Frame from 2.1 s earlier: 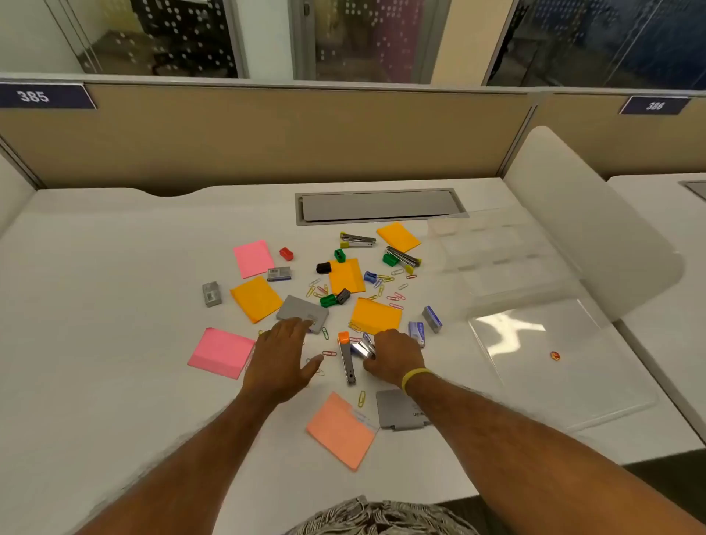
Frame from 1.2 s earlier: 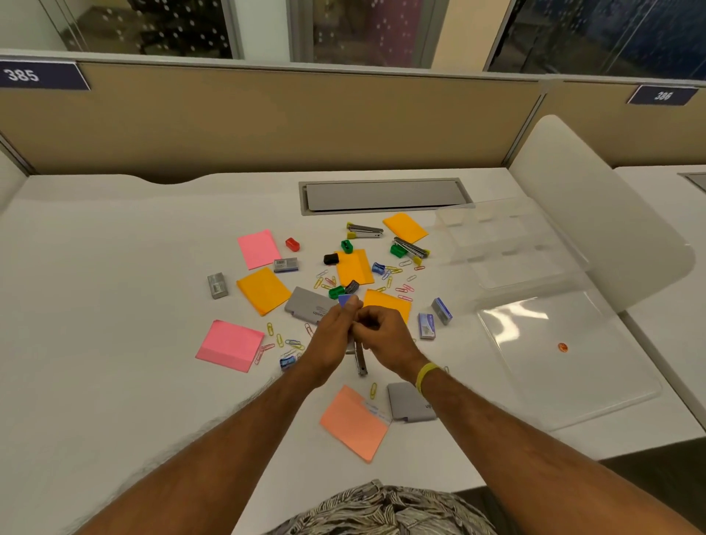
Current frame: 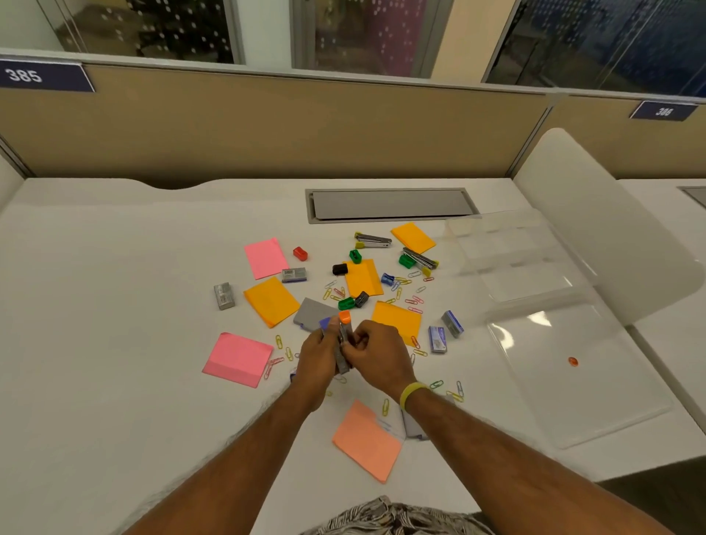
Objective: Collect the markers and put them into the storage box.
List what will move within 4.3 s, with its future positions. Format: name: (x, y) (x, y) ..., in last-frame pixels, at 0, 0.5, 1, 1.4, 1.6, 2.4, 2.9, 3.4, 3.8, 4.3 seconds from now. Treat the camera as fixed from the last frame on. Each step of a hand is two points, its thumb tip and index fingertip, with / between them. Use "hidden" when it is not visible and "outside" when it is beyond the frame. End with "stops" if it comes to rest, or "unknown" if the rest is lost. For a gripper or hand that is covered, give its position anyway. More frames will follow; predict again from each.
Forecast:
blue-tipped mini stapler: (330, 334) (335, 322) (328, 299) (328, 293) (327, 290) (335, 291) (326, 300) (332, 301) (340, 297) (384, 310)
orange-tipped mini stapler: (345, 336) (352, 317) (346, 291) (344, 283) (344, 281) (348, 282) (340, 292) (347, 294) (356, 291) (401, 308)
yellow-tipped mini stapler: (373, 240) (373, 240) (373, 237) (365, 237) (369, 229) (358, 278) (352, 290) (358, 294) (367, 293) (411, 311)
yellow-tipped mini stapler: (419, 260) (419, 260) (419, 260) (419, 260) (419, 260) (419, 260) (417, 257) (417, 257) (423, 261) (431, 311)
left hand: (335, 317)/(350, 329) (352, 304)/(358, 316) (346, 280)/(351, 286) (345, 270)/(345, 273) (344, 267)/(345, 270) (355, 270)/(354, 266) (349, 280)/(353, 278) (356, 281)/(355, 279) (364, 280)/(367, 279) (413, 297)/(414, 296)
right hand: (346, 342)/(355, 348) (361, 313)/(364, 313) (380, 245)/(381, 235) (366, 240)/(371, 233) (367, 232)/(373, 233) (358, 274)/(349, 271) (414, 263)/(418, 252) (422, 259)/(427, 256) (422, 262)/(429, 248) (427, 281)/(422, 278)

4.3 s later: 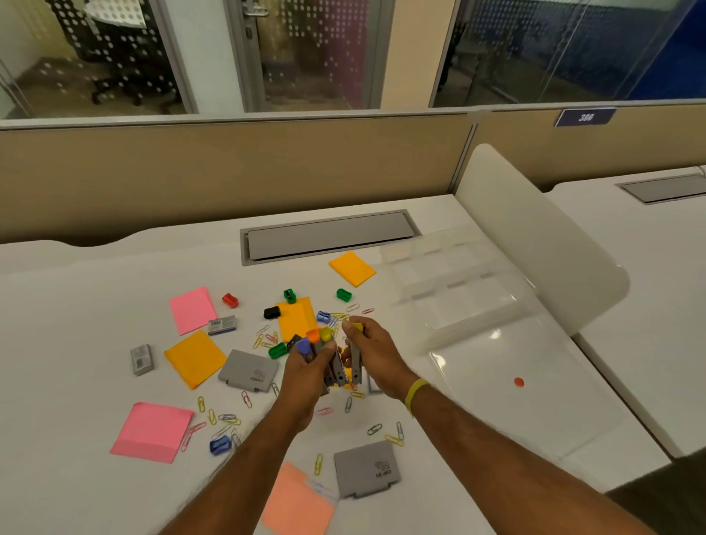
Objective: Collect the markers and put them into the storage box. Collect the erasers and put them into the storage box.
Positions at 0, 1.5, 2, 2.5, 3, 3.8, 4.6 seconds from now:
blue-tipped mini stapler: (311, 355) (405, 258) (404, 265) (403, 271) (397, 270) stops
orange-tipped mini stapler: (323, 354) (411, 259) (411, 265) (411, 271) (405, 266) stops
yellow-tipped mini stapler: (334, 355) (419, 258) (418, 264) (417, 269) stops
yellow-tipped mini stapler: (356, 353) (424, 257) (423, 264) stops
blue and white eraser: (374, 385) (374, 385) (374, 385) (374, 385) (374, 385) (374, 385) (340, 380)
left hand: (331, 342)/(334, 340) (413, 241)/(418, 249) unknown
right hand: (344, 323)/(341, 320) (412, 240)/(416, 247) unknown

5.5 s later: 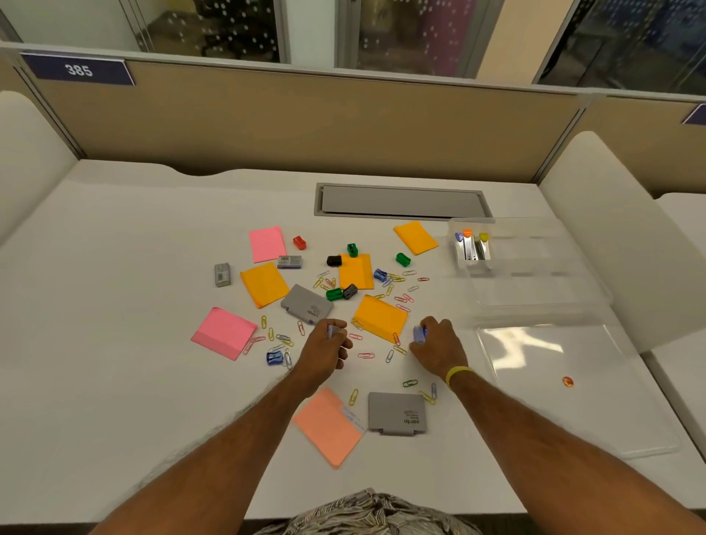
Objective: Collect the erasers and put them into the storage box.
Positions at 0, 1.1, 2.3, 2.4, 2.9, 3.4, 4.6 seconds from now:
blue and white eraser: (332, 331) (284, 312) (224, 281) (216, 282) (186, 292) (201, 284) (442, 299)
blue and white eraser: (420, 333) (289, 309) (227, 281) (220, 283) (192, 293) (208, 286) (447, 298)
eraser in gray and blue sleeve: (290, 263) (290, 263) (238, 287) (232, 286) (200, 297) (215, 291) (450, 296)
eraser in gray and blue sleeve: (222, 275) (222, 275) (222, 275) (222, 275) (218, 275) (230, 267) (459, 295)
left hand: (339, 330)/(345, 329) (276, 295)/(290, 294) (230, 269)/(232, 270) (217, 273)/(218, 273) (187, 282)/(184, 280) (209, 277)/(209, 274) (434, 268)/(450, 283)
right hand: (412, 339)/(424, 328) (310, 289)/(317, 280) (237, 274)/(238, 276) (232, 273)/(233, 275) (220, 278)/(211, 262) (229, 280)/(230, 254) (438, 299)/(454, 278)

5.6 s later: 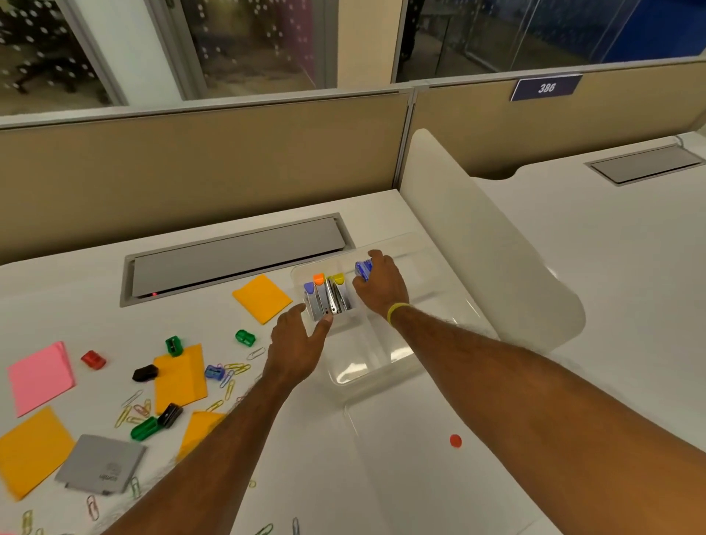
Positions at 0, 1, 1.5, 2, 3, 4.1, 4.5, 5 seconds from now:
blue and white eraser: (363, 270) (361, 291) stops
blue and white eraser: (365, 269) (366, 289) stops
eraser in gray and blue sleeve: (367, 267) (371, 287) stops
eraser in gray and blue sleeve: (370, 265) (374, 278) (377, 285) stops
flat gray stamp pad case: outside outside outside outside outside outside outside (96, 492)
flat gray stamp pad case: (101, 463) (101, 463) (101, 463) (101, 463) (101, 463) (82, 467) (70, 454) (103, 478)
left hand: (326, 314)/(299, 302) (303, 378)/(265, 331) (243, 495)/(211, 416) outside/(179, 477) outside outside outside (75, 484)/(110, 471)
right hand: (354, 278)/(370, 256) (325, 354)/(353, 294) (265, 457)/(294, 375) outside/(245, 501) outside/(197, 532) (96, 494)/(92, 436) (70, 492)/(93, 414) (95, 500)/(139, 437)

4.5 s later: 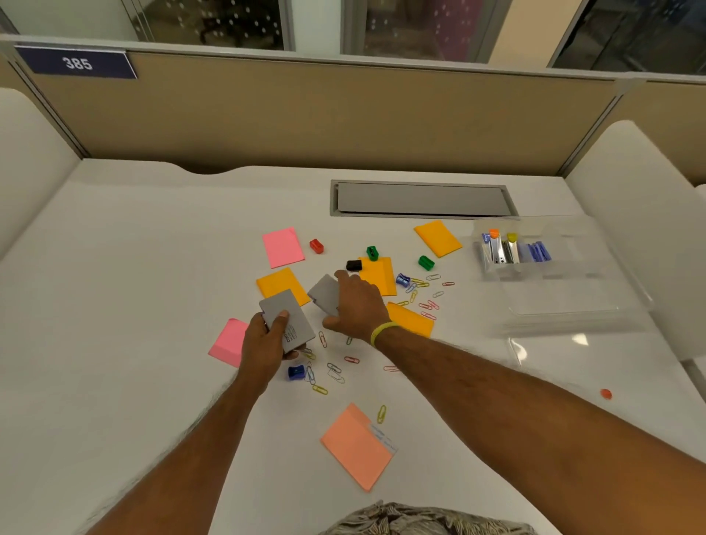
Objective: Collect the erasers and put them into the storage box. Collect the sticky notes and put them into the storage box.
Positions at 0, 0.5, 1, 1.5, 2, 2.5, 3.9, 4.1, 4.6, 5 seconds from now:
flat gray stamp pad case: (287, 321) (349, 322) (451, 308) (553, 260) (582, 234) hidden hidden hidden hidden hidden
flat gray stamp pad case: (329, 295) (363, 311) (452, 303) (551, 259) (577, 233) (569, 240) (569, 247) stops
left hand: (284, 313)/(282, 313) (347, 309)/(356, 313) (446, 303)/(453, 306) (502, 271)/(498, 271) (509, 287)/(484, 265) (503, 288)/(482, 268) (385, 359)/(359, 314) (349, 344)/(328, 307) (285, 310)/(267, 283) (280, 314)/(270, 297)
right hand: (324, 319)/(338, 276) (358, 324)/(375, 299) (445, 318)/(464, 293) (550, 270)/(571, 260) (571, 242)/(597, 235) (574, 243)/(596, 232) (410, 340)/(430, 289) (378, 330)/(392, 283) (306, 299)/(318, 274) (292, 297)/(306, 275)

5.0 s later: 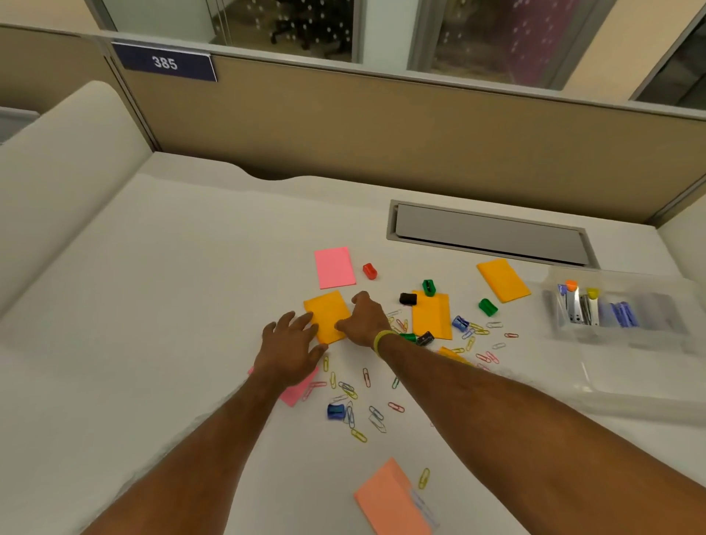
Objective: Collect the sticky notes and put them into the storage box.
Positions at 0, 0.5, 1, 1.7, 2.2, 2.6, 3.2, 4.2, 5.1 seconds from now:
orange sticky note pad: (328, 315) (319, 299) (286, 299) (268, 310) (266, 343) (247, 370) (226, 401) (296, 429) (316, 458)
pink sticky note pad: (334, 267) (334, 267) (334, 267) (327, 268) (268, 317) (230, 342) (207, 374) (298, 400) (306, 427)
pink sticky note pad: (292, 384) (292, 384) (292, 384) (292, 384) (292, 384) (292, 384) (276, 370) (293, 400) (305, 430)
salmon sticky note pad: (394, 503) (394, 503) (394, 503) (394, 503) (394, 503) (394, 503) (394, 503) (394, 503) (392, 477)
left hand: (325, 343)/(315, 321) (305, 296)/(295, 289) (280, 282)/(291, 275) (260, 294)/(271, 284) (254, 296)/(272, 298) (228, 333)/(239, 320) (201, 368)/(194, 343) (291, 387)/(300, 365) (305, 410)/(308, 378)
right hand: (339, 326)/(355, 303) (328, 301)/(328, 304) (340, 278)/(366, 275) (334, 276)/(344, 276) (283, 332)/(298, 328) (278, 356)/(293, 346) (281, 374)/(288, 359) (323, 402)/(341, 388) (391, 474)/(400, 461)

